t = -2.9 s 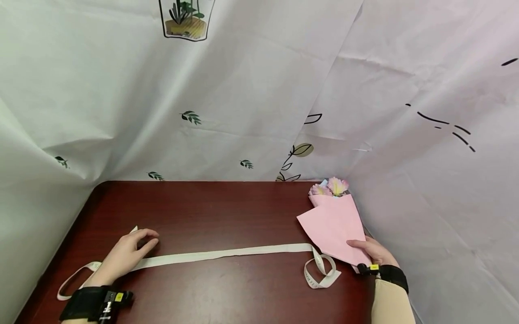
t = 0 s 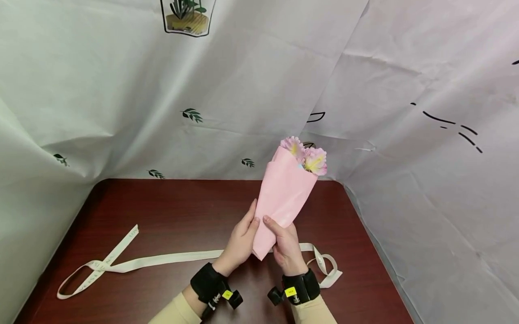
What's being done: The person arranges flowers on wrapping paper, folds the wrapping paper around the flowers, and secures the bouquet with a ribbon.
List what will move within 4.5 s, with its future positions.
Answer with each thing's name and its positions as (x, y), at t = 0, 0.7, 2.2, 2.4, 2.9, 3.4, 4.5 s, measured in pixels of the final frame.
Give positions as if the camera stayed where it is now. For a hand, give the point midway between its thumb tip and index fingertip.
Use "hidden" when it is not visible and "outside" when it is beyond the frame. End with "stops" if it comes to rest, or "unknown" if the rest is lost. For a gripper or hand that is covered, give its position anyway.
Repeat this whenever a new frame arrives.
flower bouquet in pink wrapping paper: (285, 193) (282, 194) (258, 205) (252, 206) (245, 208) (247, 206) (235, 218)
left hand: (259, 210) (257, 213) (242, 204) (238, 201) (237, 200) (238, 206) (221, 237)
right hand: (267, 215) (267, 217) (254, 231) (251, 234) (249, 233) (249, 230) (237, 235)

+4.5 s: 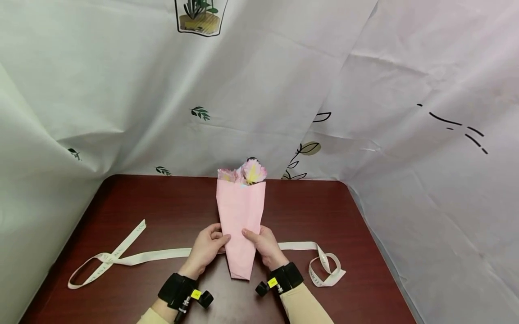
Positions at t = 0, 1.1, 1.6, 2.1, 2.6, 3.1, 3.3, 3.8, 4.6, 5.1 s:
left hand: (227, 233) (226, 238) (232, 240) (236, 246) (208, 237) (170, 256) (169, 252) (156, 245) (131, 240) (169, 214)
right hand: (242, 232) (251, 235) (250, 237) (250, 237) (276, 236) (293, 254) (296, 250) (310, 241) (348, 234) (333, 214)

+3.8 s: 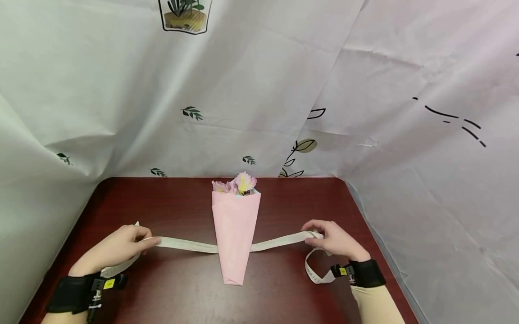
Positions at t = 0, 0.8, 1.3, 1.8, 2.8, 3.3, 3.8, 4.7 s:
long white ribbon: (210, 248) (210, 249) (210, 250) (215, 243) (246, 207) (239, 220) (234, 231) (241, 226)
left hand: (150, 248) (125, 245) (162, 218) (231, 196) (241, 209) (237, 202) (231, 191) (243, 230)
right hand: (307, 240) (345, 232) (329, 213) (276, 191) (249, 218) (244, 217) (241, 216) (249, 224)

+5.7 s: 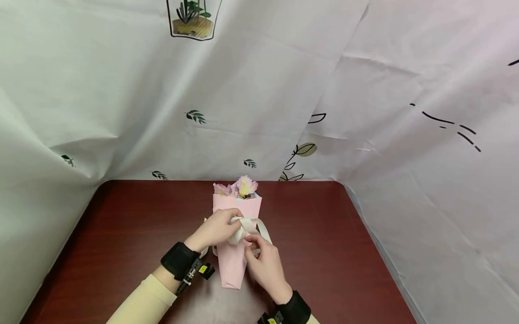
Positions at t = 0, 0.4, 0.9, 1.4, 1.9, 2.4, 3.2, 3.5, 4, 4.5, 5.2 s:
long white ribbon: (244, 227) (243, 229) (242, 231) (242, 231) (240, 235) (238, 244) (237, 244) (239, 245) stops
left hand: (240, 225) (242, 229) (232, 229) (237, 228) (232, 228) (211, 242) (181, 249) (170, 247) (202, 238) (226, 250) (204, 252)
right hand: (245, 245) (241, 236) (247, 236) (252, 234) (257, 238) (280, 249) (297, 246) (299, 247) (285, 254) (267, 254) (281, 249)

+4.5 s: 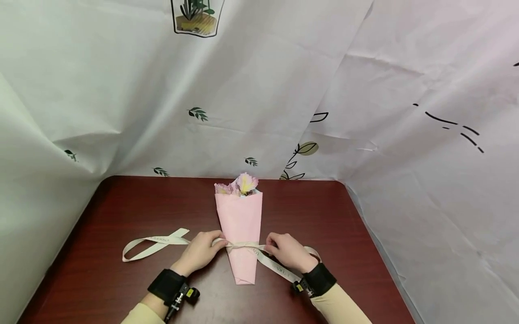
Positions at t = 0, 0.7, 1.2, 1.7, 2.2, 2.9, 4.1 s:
flower bouquet in pink wrapping paper: (241, 225) (237, 222) (231, 219) (229, 217) (226, 219) stops
long white ribbon: (242, 246) (240, 245) (241, 244) (241, 241) (234, 244) stops
left hand: (226, 247) (204, 249) (199, 249) (194, 247) (185, 241) (208, 238) (224, 226)
right hand: (267, 252) (281, 247) (289, 246) (291, 242) (334, 207) (269, 233) (272, 239)

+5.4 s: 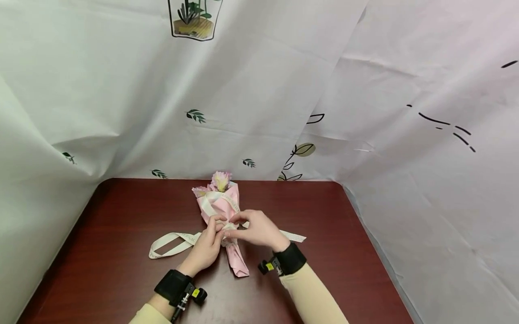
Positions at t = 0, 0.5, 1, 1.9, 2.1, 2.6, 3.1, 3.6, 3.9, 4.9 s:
left hand: (225, 227) (225, 224) (197, 202) (200, 219) (206, 227) (207, 210) (211, 225) (220, 227) (224, 230) (221, 226)
right hand: (227, 229) (230, 231) (227, 230) (227, 228) (228, 227) (230, 225) (231, 224) (231, 224) (228, 223) (209, 260)

